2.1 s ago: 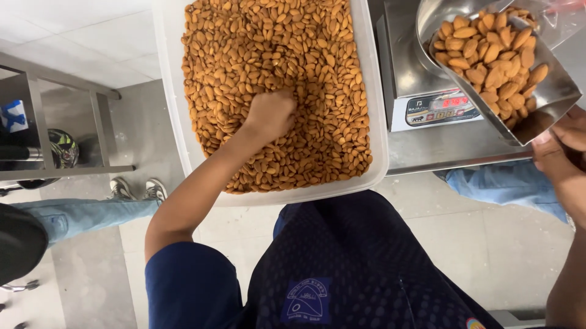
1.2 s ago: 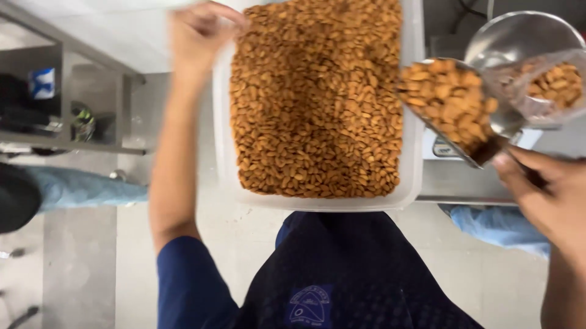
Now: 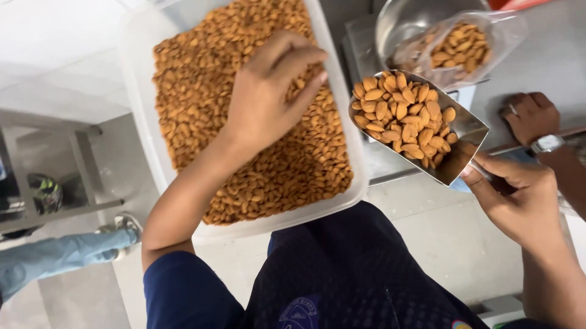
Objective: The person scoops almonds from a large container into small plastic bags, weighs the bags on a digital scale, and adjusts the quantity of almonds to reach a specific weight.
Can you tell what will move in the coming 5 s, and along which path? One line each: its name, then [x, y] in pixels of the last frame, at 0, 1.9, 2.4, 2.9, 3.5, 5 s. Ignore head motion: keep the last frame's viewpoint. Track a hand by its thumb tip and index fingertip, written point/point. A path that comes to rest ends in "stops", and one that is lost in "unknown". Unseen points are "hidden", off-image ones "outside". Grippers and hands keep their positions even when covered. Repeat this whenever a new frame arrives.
metal scoop: [426, 130] hidden hidden hidden [322, 169] [322, 169]
clear plastic bag of almonds: [453, 48] [477, 52] [475, 54] [477, 60] [470, 45] [453, 37]
left hand: [323, 73]/[319, 58] [440, 75]/[444, 51] [444, 73]/[443, 61] [440, 70]/[448, 53] [391, 58]/[383, 54] [426, 9]/[427, 3]

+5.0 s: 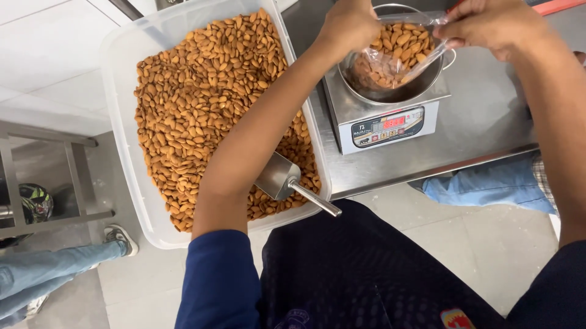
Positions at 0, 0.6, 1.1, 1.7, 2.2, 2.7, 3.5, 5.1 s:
metal scoop: [284, 179] [284, 179] [284, 179] [284, 179] [284, 179] [285, 170] [301, 141] hidden
clear plastic bag of almonds: [396, 53] [398, 51] [402, 55] [402, 57] [402, 64] [395, 71] [362, 85] [392, 76]
left hand: [372, 28]/[374, 22] [366, 20]/[375, 14] [373, 24]/[365, 35] [370, 33]/[365, 45] [378, 55]/[363, 72] [374, 44]/[360, 73] [124, 168]/[122, 173] [367, 81]/[382, 48]
right hand: [441, 39]/[442, 30] [457, 30]/[457, 31] [481, 9]/[483, 20] [476, 21]/[476, 27] [478, 65]/[496, 66] [302, 209]/[317, 183] [303, 163]/[323, 166] unknown

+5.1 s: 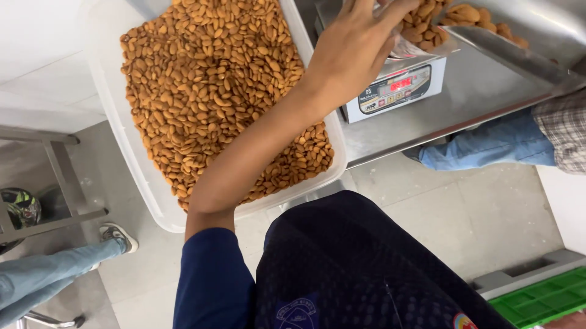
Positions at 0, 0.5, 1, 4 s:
metal scoop: hidden hidden [392, 118] [418, 110]
clear plastic bag of almonds: [423, 27] [423, 33] [394, 27] [394, 27]
left hand: [394, 37]/outside [394, 30]/[391, 20] [254, 45]/[249, 25] [279, 52]/[283, 37]

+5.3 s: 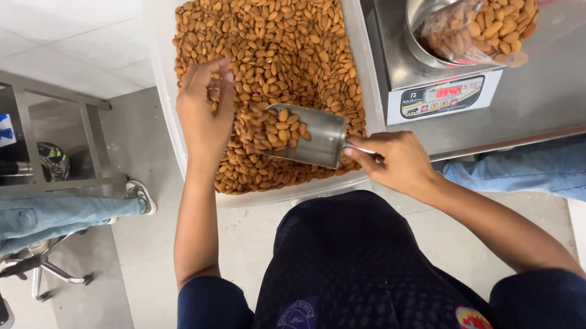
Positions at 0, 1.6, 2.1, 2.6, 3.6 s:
metal scoop: [309, 137] hidden hidden hidden [308, 105]
left hand: [229, 77]/[228, 62] [283, 60]/[284, 46] [278, 64]/[280, 49] [262, 54]/[263, 43] [202, 82]/[198, 69]

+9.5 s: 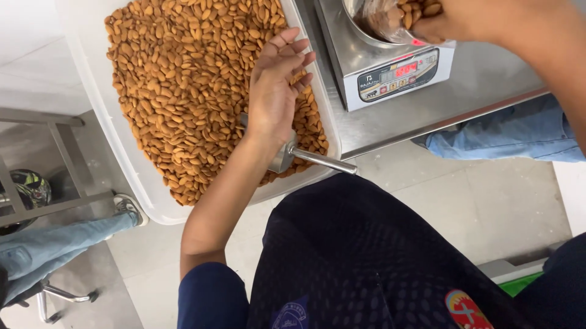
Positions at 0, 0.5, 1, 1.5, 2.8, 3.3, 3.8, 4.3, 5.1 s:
clear plastic bag of almonds: [399, 18] [399, 18] [399, 18] [399, 18] [399, 18] [399, 18] [399, 18] outside [419, 0]
left hand: [297, 56]/[296, 32] [290, 55]/[292, 31] [249, 54]/[239, 32] [170, 74]/[156, 57] [184, 79]/[175, 66] [186, 81]/[177, 69] [172, 81]/[161, 71] [166, 80]/[154, 72] [173, 80]/[160, 72]

